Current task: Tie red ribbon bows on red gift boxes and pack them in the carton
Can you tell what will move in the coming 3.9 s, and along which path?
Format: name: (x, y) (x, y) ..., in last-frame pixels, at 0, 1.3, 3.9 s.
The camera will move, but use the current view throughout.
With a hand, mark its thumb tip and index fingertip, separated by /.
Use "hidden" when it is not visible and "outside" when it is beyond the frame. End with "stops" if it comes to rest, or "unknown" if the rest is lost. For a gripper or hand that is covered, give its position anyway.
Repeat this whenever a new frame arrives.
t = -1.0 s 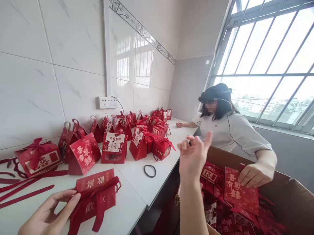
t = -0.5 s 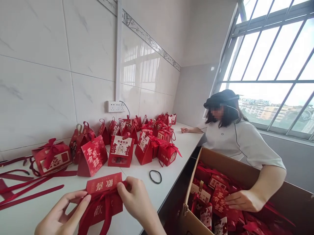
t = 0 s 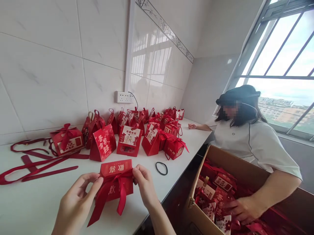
red gift box with gold characters and ribbon bow: (117, 180) (119, 180) outside
left hand: (103, 178)/(96, 178) (106, 179)/(100, 182) (182, 205)/(201, 201)
right hand: (133, 167)/(136, 179) (132, 202)/(138, 157) (306, 222)/outside

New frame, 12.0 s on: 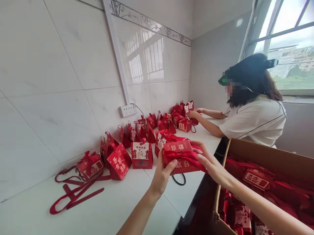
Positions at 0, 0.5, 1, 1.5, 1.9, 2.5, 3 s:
red gift box with gold characters and ribbon bow: (181, 157) (158, 167) (156, 173) (153, 173) (141, 177) (120, 179) (122, 180)
left hand: (174, 158)/(167, 145) (158, 175)/(142, 156) (154, 182)/(144, 160) (151, 179)/(143, 161) (139, 183)/(126, 167) (108, 180)/(108, 170) (116, 179)/(115, 181)
right hand: (193, 152)/(187, 142) (162, 164)/(161, 157) (160, 171)/(164, 168) (161, 171)/(165, 175) (149, 171)/(153, 170) (126, 170)/(131, 169) (130, 172)/(134, 172)

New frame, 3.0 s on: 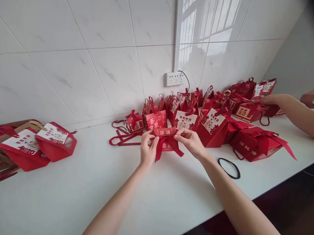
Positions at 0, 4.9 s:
right hand: (176, 135)/(179, 137) (273, 120)/(273, 120)

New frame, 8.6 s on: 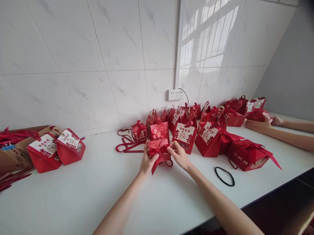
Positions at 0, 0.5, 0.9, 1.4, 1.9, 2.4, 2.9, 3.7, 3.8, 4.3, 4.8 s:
red patterned gift box with ribbon bow: (159, 151) (161, 152) (164, 155) (165, 155) (164, 152) (166, 153) (169, 158) stops
left hand: (158, 153)/(149, 141) (157, 153)/(151, 144) (156, 150)/(154, 155) (155, 150)/(152, 155) (164, 153)/(154, 143) (167, 154)/(156, 143) (171, 158)/(159, 146) (173, 157)/(160, 147) stops
right hand: (168, 147)/(171, 150) (169, 148)/(175, 154) (172, 146)/(178, 153) (174, 148)/(179, 156) (170, 156)/(175, 157) (176, 177)/(181, 182) (177, 156)/(182, 160) (181, 158)/(185, 161) (182, 157)/(186, 162) (182, 157)/(181, 159) (182, 157)/(181, 160)

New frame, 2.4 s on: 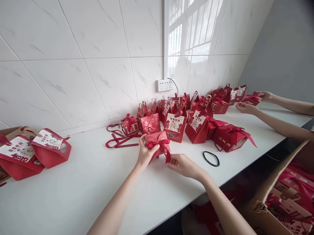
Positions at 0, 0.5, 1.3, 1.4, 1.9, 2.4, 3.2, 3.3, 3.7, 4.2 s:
red patterned gift box with ribbon bow: (157, 144) (161, 148) stops
left hand: (158, 144)/(147, 135) (162, 147)/(150, 138) (164, 146)/(151, 139) stops
right hand: (168, 165)/(173, 168) (168, 145)/(173, 148) (171, 147)/(176, 149) (172, 146)/(177, 150) (173, 145)/(172, 147) (173, 146)/(172, 148) (173, 145)/(184, 150) (173, 145)/(184, 150) (179, 144)/(181, 142) (171, 147)/(177, 156)

